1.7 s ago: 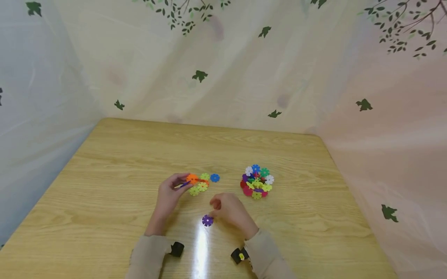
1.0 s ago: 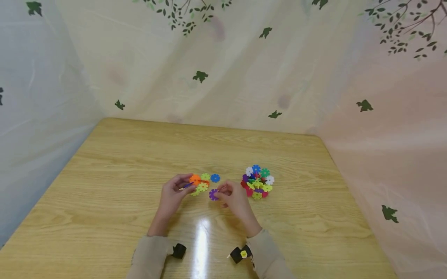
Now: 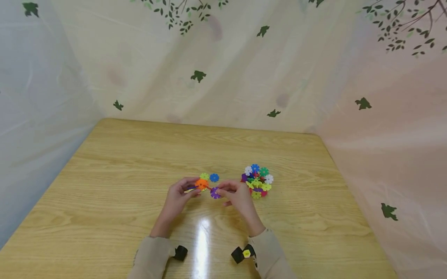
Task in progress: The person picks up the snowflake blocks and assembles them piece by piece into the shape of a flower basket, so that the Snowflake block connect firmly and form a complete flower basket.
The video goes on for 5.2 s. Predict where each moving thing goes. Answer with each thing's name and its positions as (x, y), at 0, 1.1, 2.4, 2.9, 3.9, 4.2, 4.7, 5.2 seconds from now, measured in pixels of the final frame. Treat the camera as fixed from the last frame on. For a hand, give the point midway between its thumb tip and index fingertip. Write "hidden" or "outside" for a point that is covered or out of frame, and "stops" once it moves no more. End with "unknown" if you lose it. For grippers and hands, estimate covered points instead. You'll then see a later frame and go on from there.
orange, red and dark blue snowflake block chain: (201, 184) (200, 187) (194, 189) (183, 185) (180, 185) (181, 185) (182, 186) (184, 187)
purple snowflake block: (216, 193) (214, 188) (208, 188) (198, 182) (194, 180) (196, 181) stops
left hand: (200, 186) (207, 187) (206, 187) (197, 182) (192, 179) (194, 180) (195, 181) (196, 183)
right hand: (219, 188) (216, 181) (210, 180) (214, 180) (208, 184) (207, 185) (208, 186) (208, 189)

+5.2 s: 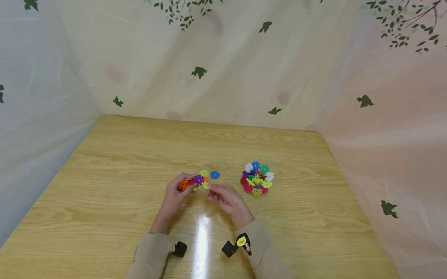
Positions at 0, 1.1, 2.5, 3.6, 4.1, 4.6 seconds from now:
orange, red and dark blue snowflake block chain: (186, 184) (192, 190) (182, 194) (177, 189) stops
purple snowflake block: (199, 181) (203, 180) (187, 178) (191, 180) stops
yellow-green snowflake block: (205, 185) (211, 180) (196, 176) (200, 183) stops
orange snowflake block: (206, 180) hidden (203, 180) (208, 182) (209, 185) (210, 188)
right hand: (210, 187) (216, 179) (204, 181) (210, 183) (210, 186) (210, 188)

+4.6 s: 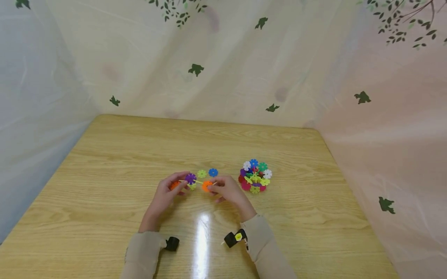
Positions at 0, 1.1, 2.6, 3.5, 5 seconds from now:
orange, red and dark blue snowflake block chain: (175, 185) (181, 186) (183, 190) (170, 182) (179, 183)
orange snowflake block: (207, 187) (209, 185) (211, 183) (199, 179) (207, 176)
blue snowflake block: (213, 172) (213, 172) (213, 172) (214, 175) (213, 182)
right hand: (208, 186) (210, 184) (213, 181) (216, 175) (216, 184)

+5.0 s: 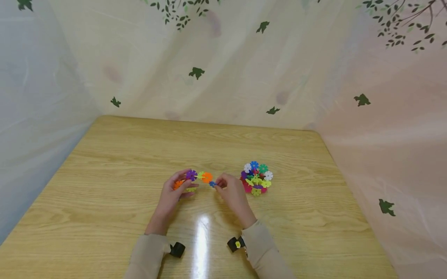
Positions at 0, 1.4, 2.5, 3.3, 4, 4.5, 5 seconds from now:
orange, red and dark blue snowflake block chain: (179, 184) (187, 205) (187, 204) (187, 209) (188, 209) (189, 211) (187, 206)
purple snowflake block: (191, 175) (188, 187) (187, 188) (186, 190) (186, 191) (189, 191) (186, 187)
yellow-green snowflake block: (199, 177) (196, 185) (194, 186) (195, 186) (194, 186) (195, 187) (193, 184)
left hand: (192, 175) (200, 184) (200, 182) (201, 182) (201, 183) (203, 183) (201, 180)

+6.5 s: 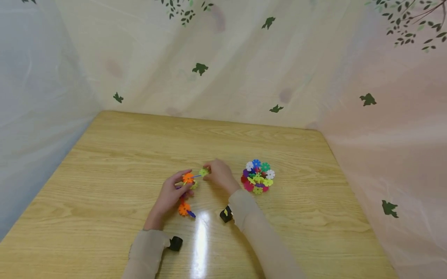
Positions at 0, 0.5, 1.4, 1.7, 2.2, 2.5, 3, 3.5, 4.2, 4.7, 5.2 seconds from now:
orange, red and dark blue snowflake block chain: (184, 208) (184, 210) (184, 214) (184, 215) (184, 216) (185, 216) (186, 215) (186, 207) (187, 183) (185, 179) (182, 176)
purple snowflake block: hidden hidden hidden hidden hidden hidden hidden (187, 187) (195, 170) (194, 166) (202, 157)
yellow-green snowflake block: (180, 184) (180, 184) (188, 187) (190, 188) (190, 189) (191, 188) (192, 188) (194, 185) (203, 168) (202, 166) (210, 161)
orange snowflake block: (188, 178) (188, 179) (195, 184) (197, 185) (197, 186) (198, 185) (198, 185) (201, 180) (210, 167) (210, 166) (216, 163)
blue snowflake block: (197, 176) (198, 177) (203, 185) (204, 185) (204, 186) (205, 187) (205, 186) (209, 182) (217, 171) (215, 173) (219, 172)
yellow-green snowflake block: (204, 172) (208, 177) (211, 184) (211, 185) (211, 186) (213, 187) (212, 186) (215, 183) (223, 176) stops
left hand: (193, 177) (194, 178) (198, 183) (200, 184) (201, 185) (202, 185) (203, 185) (200, 179) (193, 176) (191, 174) (189, 173)
right hand: (205, 173) (210, 175) (213, 181) (214, 182) (215, 183) (216, 184) (216, 184) (219, 181) (227, 175) (224, 179) (224, 180)

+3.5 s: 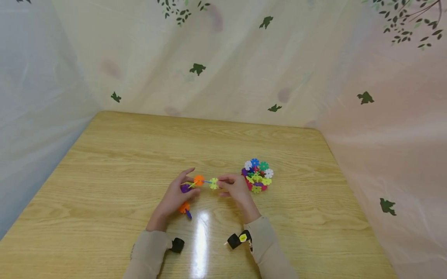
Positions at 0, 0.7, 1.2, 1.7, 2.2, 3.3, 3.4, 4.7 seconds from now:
orange, red and dark blue snowflake block chain: (184, 208) (186, 184) (183, 180) (180, 177) (180, 178) (183, 181) (184, 182) (186, 187)
purple snowflake block: (185, 188) (193, 170) (192, 166) (201, 157) (196, 160) (194, 168) (194, 169) (191, 175)
yellow-green snowflake block: (192, 185) (201, 168) (201, 166) (208, 161) (204, 163) (201, 168) (201, 169) (199, 174)
orange snowflake block: (199, 181) (209, 167) (208, 166) (215, 163) (211, 165) (209, 169) stops
blue snowflake block: (207, 182) (216, 171) (214, 173) (217, 171) (215, 173) (214, 175) stops
yellow-green snowflake block: (214, 183) (221, 176) (218, 178) (219, 178) (217, 179) (218, 181) stops
left hand: (198, 179) (191, 176) (189, 174) (188, 173) (187, 175) (190, 177) (191, 178) (192, 182)
right hand: (218, 181) (225, 175) (222, 178) (222, 179) (221, 181) (222, 181) (223, 181) (224, 178)

